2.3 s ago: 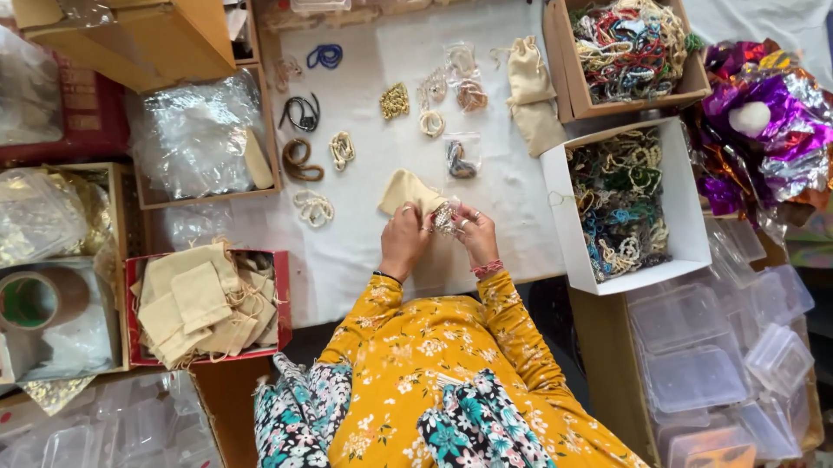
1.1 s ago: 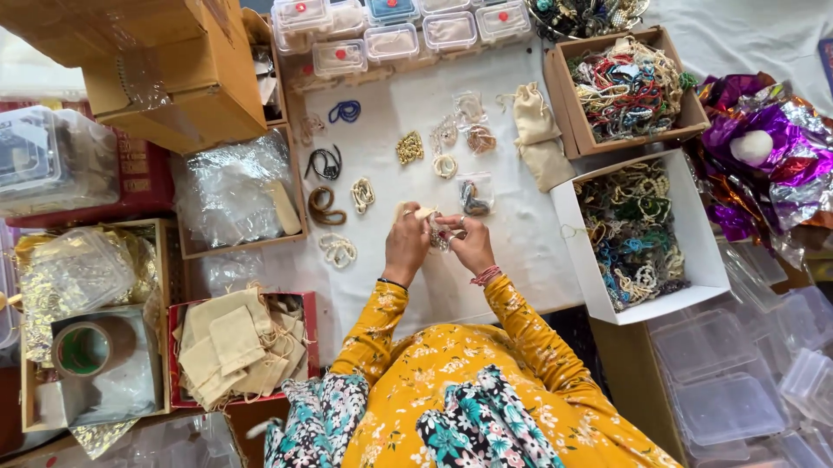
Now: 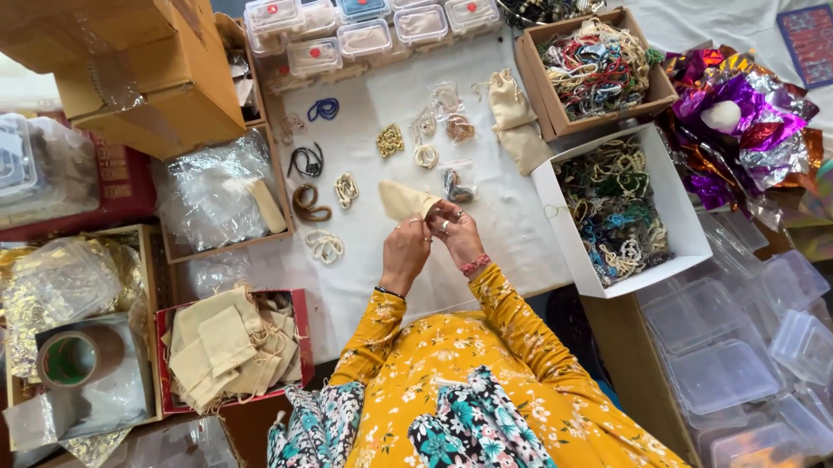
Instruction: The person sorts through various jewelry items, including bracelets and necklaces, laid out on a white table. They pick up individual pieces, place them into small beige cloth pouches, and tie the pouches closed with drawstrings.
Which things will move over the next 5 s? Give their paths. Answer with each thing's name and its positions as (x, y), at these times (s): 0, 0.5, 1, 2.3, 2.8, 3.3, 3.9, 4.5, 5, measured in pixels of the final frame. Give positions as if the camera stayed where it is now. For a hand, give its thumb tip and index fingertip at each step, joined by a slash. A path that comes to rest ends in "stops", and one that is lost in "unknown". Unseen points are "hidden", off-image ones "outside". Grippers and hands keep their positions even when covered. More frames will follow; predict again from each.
beige drawstring cloth pouch: (406, 202) (394, 230) (408, 213) (412, 237) (411, 237) (422, 225) (493, 51) (498, 34) (500, 50)
left hand: (423, 222)/(419, 221) (435, 228)/(429, 233) (427, 218)/(421, 219) (388, 210)/(407, 210) (354, 222)/(367, 228) (377, 229)/(386, 238) (387, 230)/(403, 232) (398, 226)/(414, 231) (393, 224)/(403, 225)
right hand: (438, 215)/(436, 202) (429, 227)/(425, 224) (441, 220)/(428, 214) (434, 224)/(428, 208) (460, 215)/(456, 211) (414, 252)/(431, 210) (481, 85)/(513, 51) (488, 81)/(500, 46) (451, 212)/(461, 181)

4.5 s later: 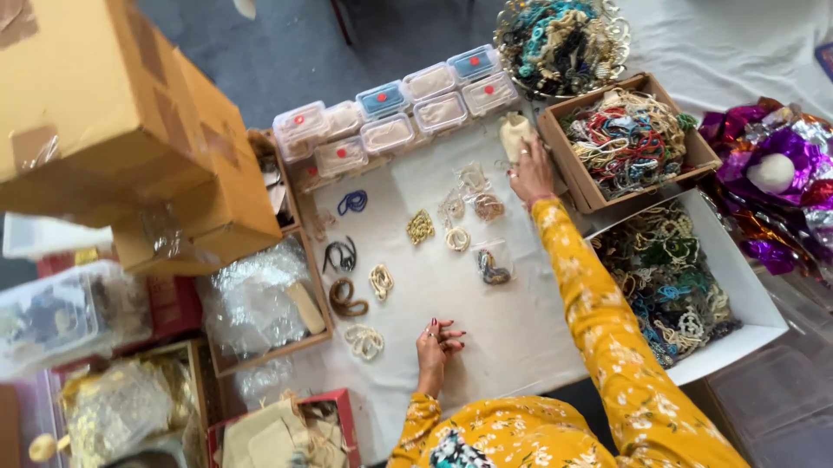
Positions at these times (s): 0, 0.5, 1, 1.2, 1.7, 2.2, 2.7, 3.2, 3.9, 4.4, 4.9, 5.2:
beige drawstring cloth pouch: (276, 446) (276, 446) (276, 446) (267, 436) (263, 458) (453, 332) (454, 327) (457, 324) (455, 317) (453, 327) (446, 320) (444, 315)
clear packet of dark multicolored beads: (492, 265) (492, 265) (492, 265) (492, 265) (492, 265) (493, 279) (515, 311) (513, 319) (499, 324) (474, 329) (465, 325) (463, 319)
left hand: (433, 320)/(449, 323) (428, 321)/(438, 320) (279, 411)/(264, 420) (279, 430)/(250, 440) (264, 447)/(256, 460) (434, 331)/(431, 329) (468, 359)/(460, 342) (462, 346)/(459, 340) (452, 331)/(447, 325) (456, 328)/(451, 327) (451, 325)/(443, 324) (445, 319)/(441, 321)
right hand: (510, 171)/(519, 140) (486, 307)/(493, 278) outside/(458, 436) outside (711, 305)/(676, 302) (494, 282)/(510, 263) (521, 314)/(519, 295) (520, 314)/(511, 301) (499, 322)/(497, 304) (477, 321)/(474, 308) (472, 317)/(462, 304) (464, 320)/(461, 309)

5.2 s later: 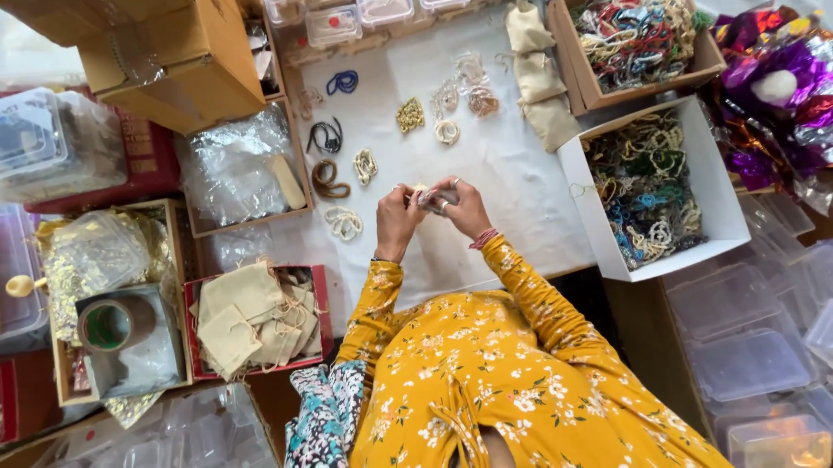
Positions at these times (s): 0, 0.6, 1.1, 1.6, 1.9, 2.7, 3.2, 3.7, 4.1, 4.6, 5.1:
beige drawstring cloth pouch: (418, 196) (420, 196) (422, 195) (418, 199) (400, 186) (394, 186) (406, 192) (409, 191) (426, 188) (416, 189) (424, 191)
left hand: (418, 194)/(414, 197) (420, 187)/(414, 192) (419, 190)/(414, 193) (417, 192)/(415, 192) (421, 194)/(418, 195) (418, 191)/(417, 188) (417, 186)/(416, 186) (426, 194)/(427, 192) (443, 202)/(437, 199) (407, 189)/(404, 169) (425, 195)/(425, 168)
right hand: (437, 200)/(435, 190) (441, 187)/(439, 181) (450, 185)/(454, 167) (434, 208)/(428, 195) (433, 194)/(429, 187) (434, 199)/(426, 185) (432, 196)/(425, 188) (430, 192)/(431, 191) (442, 188)/(437, 186) (439, 190)/(421, 180) (441, 190)/(432, 177)

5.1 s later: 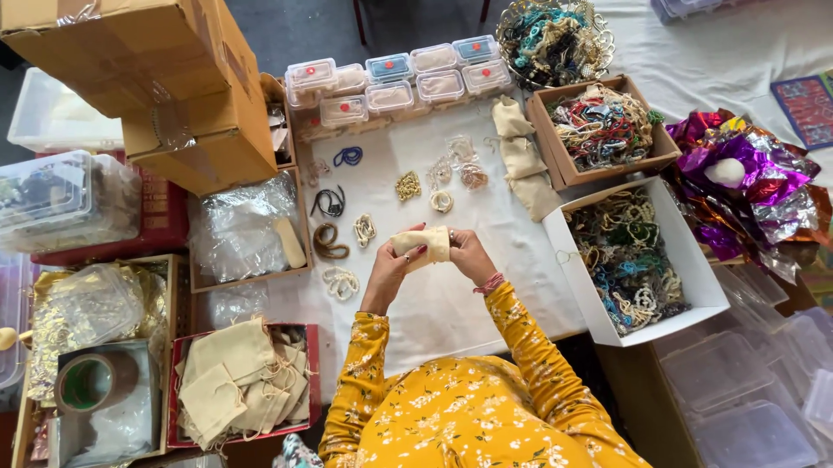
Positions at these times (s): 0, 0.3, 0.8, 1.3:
left hand: (423, 248)/(423, 225) (428, 246)/(432, 228) (410, 236)/(415, 224) (401, 236)/(403, 231)
right hand: (436, 246)/(428, 234) (438, 243)/(432, 234) (437, 243)/(431, 235) (429, 262)/(433, 240)

